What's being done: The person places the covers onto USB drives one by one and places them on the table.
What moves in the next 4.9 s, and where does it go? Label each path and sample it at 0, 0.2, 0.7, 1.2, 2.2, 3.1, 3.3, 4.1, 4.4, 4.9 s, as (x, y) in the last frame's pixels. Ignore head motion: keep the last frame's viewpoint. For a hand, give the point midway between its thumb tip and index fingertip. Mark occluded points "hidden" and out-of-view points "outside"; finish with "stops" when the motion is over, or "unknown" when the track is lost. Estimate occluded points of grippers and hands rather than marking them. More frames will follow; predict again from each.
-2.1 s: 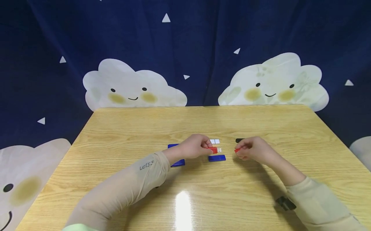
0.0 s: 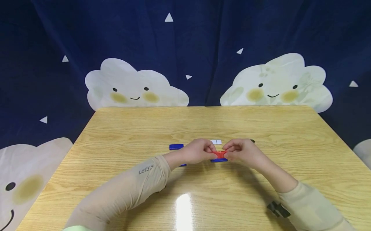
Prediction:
red USB drive: (217, 155) (218, 153) (217, 154) (216, 156) (217, 155) (217, 155) (221, 153) (245, 156) (250, 156) (252, 154)
red USB cap: (224, 154) (224, 153) (224, 153) (223, 155) (222, 154) (225, 155) (230, 154) (254, 157) (258, 156) (260, 154)
left hand: (218, 156) (218, 155) (218, 155) (217, 158) (218, 156) (220, 158) (221, 156) (242, 158) (245, 157) (249, 154)
right hand: (225, 152) (225, 151) (225, 152) (224, 155) (225, 154) (227, 154) (231, 154) (251, 159) (257, 157) (258, 153)

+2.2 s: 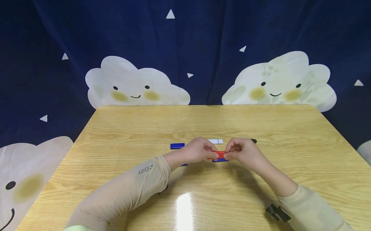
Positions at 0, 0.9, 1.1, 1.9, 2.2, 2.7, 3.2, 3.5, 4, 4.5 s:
red USB drive: (219, 155) (219, 155) (223, 153) (248, 156) (253, 156) stops
red USB cap: (224, 154) (227, 155) (232, 154) (257, 157) (261, 156) stops
left hand: (220, 156) (222, 158) (222, 157) (244, 158) (247, 157) (251, 154) stops
right hand: (226, 154) (229, 154) (233, 154) (254, 159) (259, 157) (261, 153) (263, 154) stops

